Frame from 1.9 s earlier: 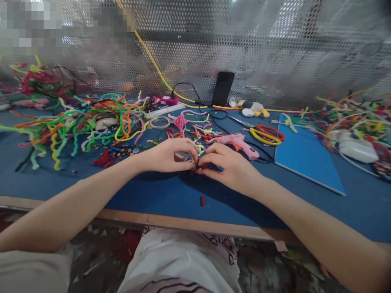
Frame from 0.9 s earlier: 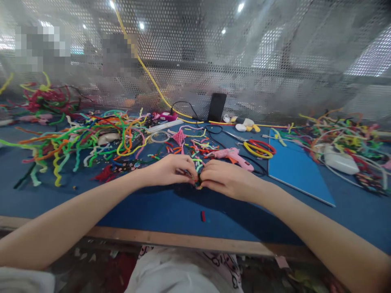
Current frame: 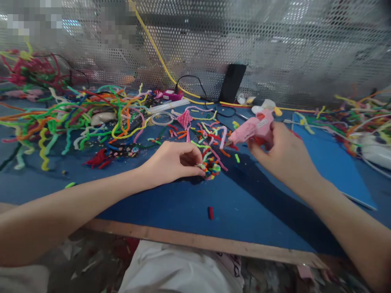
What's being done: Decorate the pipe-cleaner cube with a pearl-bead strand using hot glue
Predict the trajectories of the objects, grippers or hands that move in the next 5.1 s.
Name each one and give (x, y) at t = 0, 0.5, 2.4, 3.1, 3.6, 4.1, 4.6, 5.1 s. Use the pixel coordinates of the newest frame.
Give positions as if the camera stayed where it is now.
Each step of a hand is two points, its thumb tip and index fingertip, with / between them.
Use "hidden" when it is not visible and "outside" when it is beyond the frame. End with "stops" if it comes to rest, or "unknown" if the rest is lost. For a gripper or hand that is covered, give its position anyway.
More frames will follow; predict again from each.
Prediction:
multicolored pipe-cleaner cube with pearl strand: (210, 169) (210, 184) (210, 184) (210, 184) (210, 184) (209, 185) (206, 167) (208, 167)
pink hot glue gun: (254, 130) (253, 132) (247, 139) (250, 136) (253, 134) (286, 115) (259, 137) (248, 142)
left hand: (205, 174)/(198, 167) (200, 141)/(203, 140) (237, 138)/(244, 131) (238, 143)/(234, 148) (209, 133)/(211, 133) (201, 188)/(217, 177) (199, 168)/(198, 164) (199, 168)/(198, 165)
right hand: (249, 142)/(260, 137) (249, 143)/(265, 144) (239, 150)/(244, 152) (241, 141)/(244, 147) (243, 140)/(246, 146) (263, 136)/(276, 121) (254, 149)/(266, 147) (247, 150)/(250, 138)

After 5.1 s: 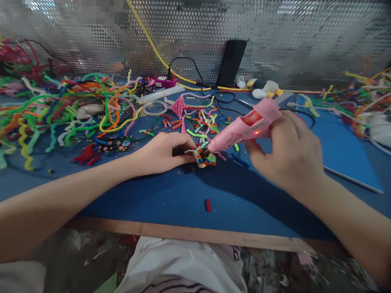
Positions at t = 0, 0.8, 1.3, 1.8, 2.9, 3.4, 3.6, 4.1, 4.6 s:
pink hot glue gun: (249, 127) (252, 126) (255, 125) (257, 132) (270, 131) (273, 129) (269, 129) (269, 129) (264, 127)
right hand: (247, 136)/(250, 123) (260, 131)/(256, 120) (267, 128)/(261, 119) (264, 125)/(267, 115) (271, 126)/(276, 112) (279, 125)/(280, 112) (277, 125)/(275, 116) (281, 126)/(275, 113) (258, 138)/(266, 117)

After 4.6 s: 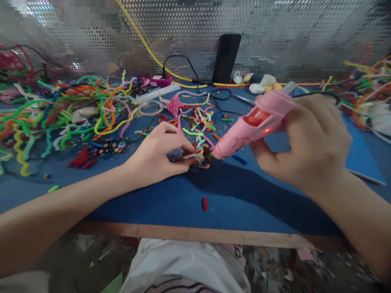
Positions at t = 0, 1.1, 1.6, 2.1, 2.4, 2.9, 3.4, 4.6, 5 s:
multicolored pipe-cleaner cube with pearl strand: (202, 158) (203, 158) (204, 156) (205, 159) (209, 163) (207, 169) (210, 166) (207, 170) (207, 170)
pink hot glue gun: (258, 122) (257, 124) (267, 126) (260, 114) (254, 117) (269, 99) (272, 99) (245, 126) (244, 125)
left hand: (190, 157)/(191, 156) (191, 159)/(190, 158) (192, 158)/(191, 157) (194, 158)/(192, 151) (187, 156)/(191, 157) (209, 185)/(189, 157) (195, 166)/(192, 153) (197, 173)/(206, 160) (197, 174)/(206, 161)
right hand: (253, 134)/(259, 111) (271, 126)/(256, 114) (278, 124)/(266, 101) (255, 127)/(258, 114) (253, 131)/(257, 124) (257, 121)/(271, 116) (255, 121)/(268, 113) (245, 136)/(242, 125) (251, 131)/(247, 127)

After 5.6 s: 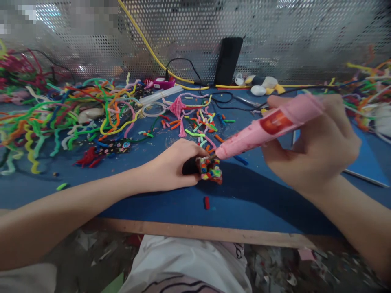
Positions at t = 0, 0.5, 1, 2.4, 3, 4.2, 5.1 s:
pink hot glue gun: (274, 125) (280, 115) (263, 123) (266, 126) stops
left hand: (200, 174)/(207, 161) (200, 175)/(209, 163) (205, 175)/(205, 165) (207, 172)/(209, 171) (206, 172)/(209, 171) (205, 168)/(207, 169) (206, 169)/(207, 173)
right hand: (262, 130)/(264, 110) (272, 120)/(278, 93) (252, 130)/(255, 117) (217, 171)/(216, 172) (217, 172)/(214, 174) (220, 170)/(216, 171) (219, 169)/(211, 174)

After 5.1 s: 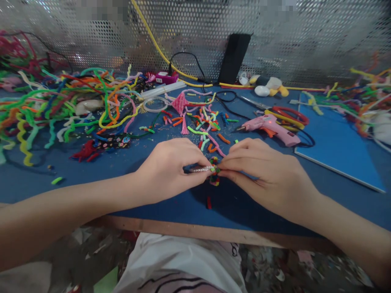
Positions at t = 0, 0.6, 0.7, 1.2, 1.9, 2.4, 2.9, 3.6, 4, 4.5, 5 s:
left hand: (210, 169)/(210, 173) (211, 169)/(211, 175) (211, 169)/(211, 175) (212, 169)/(210, 173) (212, 170)/(212, 172) (212, 162)/(200, 152) (209, 168)/(212, 165) (203, 189)/(215, 164) (185, 167)/(191, 160) (180, 161)/(185, 151) (188, 164)/(189, 151)
right hand: (224, 169)/(215, 174) (222, 171)/(215, 177) (221, 171)/(215, 178) (220, 170)/(216, 177) (216, 173)/(219, 174) (213, 169)/(216, 163) (214, 172)/(217, 166) (218, 167)/(217, 170) (217, 167)/(216, 166) stops

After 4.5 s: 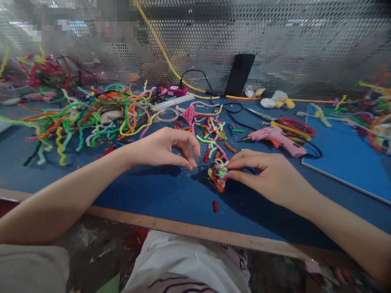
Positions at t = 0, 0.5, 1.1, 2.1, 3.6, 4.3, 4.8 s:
multicolored pipe-cleaner cube with pearl strand: (218, 175) (217, 176) (217, 176) (219, 176) (229, 168) (223, 167) (226, 166)
left hand: (191, 166)/(195, 158) (198, 169)/(199, 158) (195, 159)/(217, 146) (212, 174)/(213, 172) (202, 157)/(203, 143) (220, 189)/(227, 161) (218, 173)/(222, 154)
right hand: (224, 172)/(223, 172) (224, 173)/(223, 174) (224, 173)/(223, 173) (219, 185)/(221, 173) (234, 166)/(233, 162) (225, 177)/(227, 169) (231, 175)/(231, 161)

